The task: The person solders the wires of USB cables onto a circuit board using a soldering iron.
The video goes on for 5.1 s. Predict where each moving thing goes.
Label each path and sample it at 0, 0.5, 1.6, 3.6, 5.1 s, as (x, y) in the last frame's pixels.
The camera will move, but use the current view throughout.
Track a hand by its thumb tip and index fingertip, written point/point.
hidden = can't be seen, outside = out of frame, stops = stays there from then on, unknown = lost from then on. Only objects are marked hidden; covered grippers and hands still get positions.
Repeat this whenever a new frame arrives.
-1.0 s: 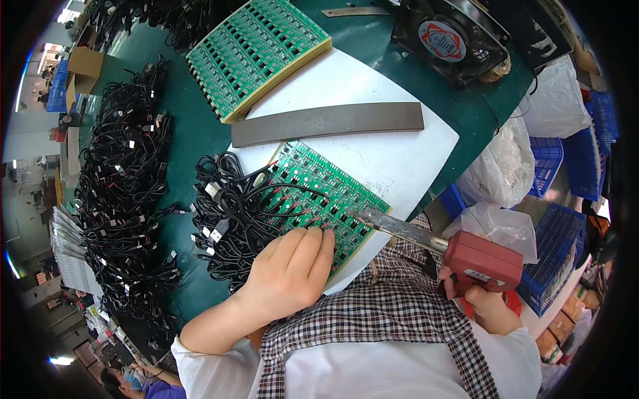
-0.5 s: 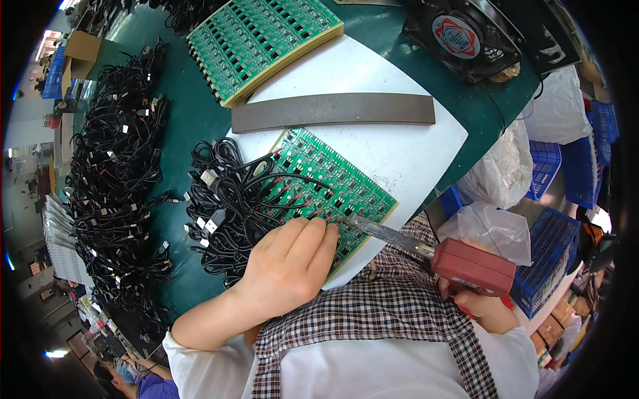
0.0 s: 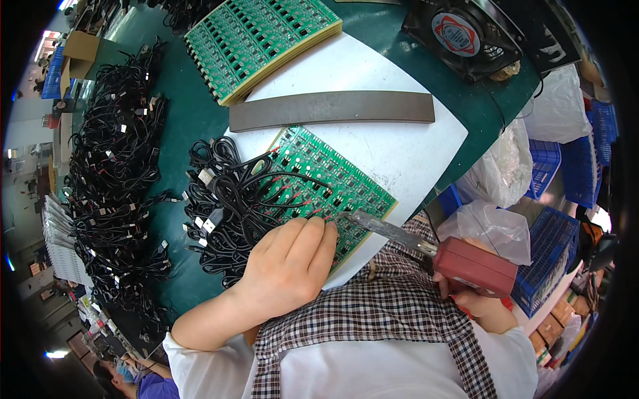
red soldering gun: (469, 265) (473, 267) (481, 259) (464, 272) (466, 272)
right hand: (444, 309)/(455, 232) (458, 311)/(458, 235) (464, 295)/(466, 225) (442, 305)/(449, 242) (448, 306)/(449, 244)

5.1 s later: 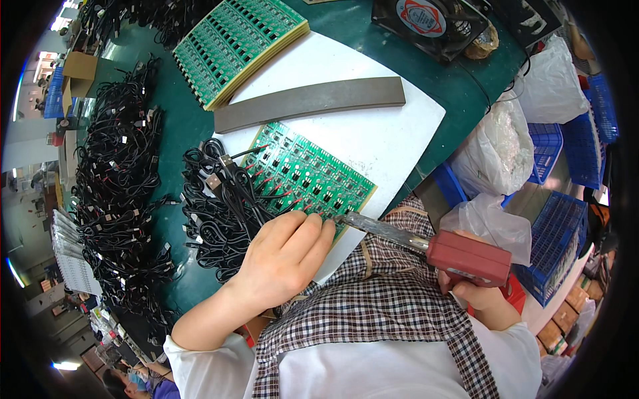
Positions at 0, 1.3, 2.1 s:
red soldering gun: (463, 257) (574, 179) (581, 210)
small bunch of black USB cables: (224, 207) (226, 225) (245, 253)
left hand: (315, 249)/(328, 224) (336, 279)/(339, 237) (254, 158)/(253, 147)
right hand: (446, 294)/(445, 230) (562, 182)/(572, 159) (567, 218)/(576, 188)

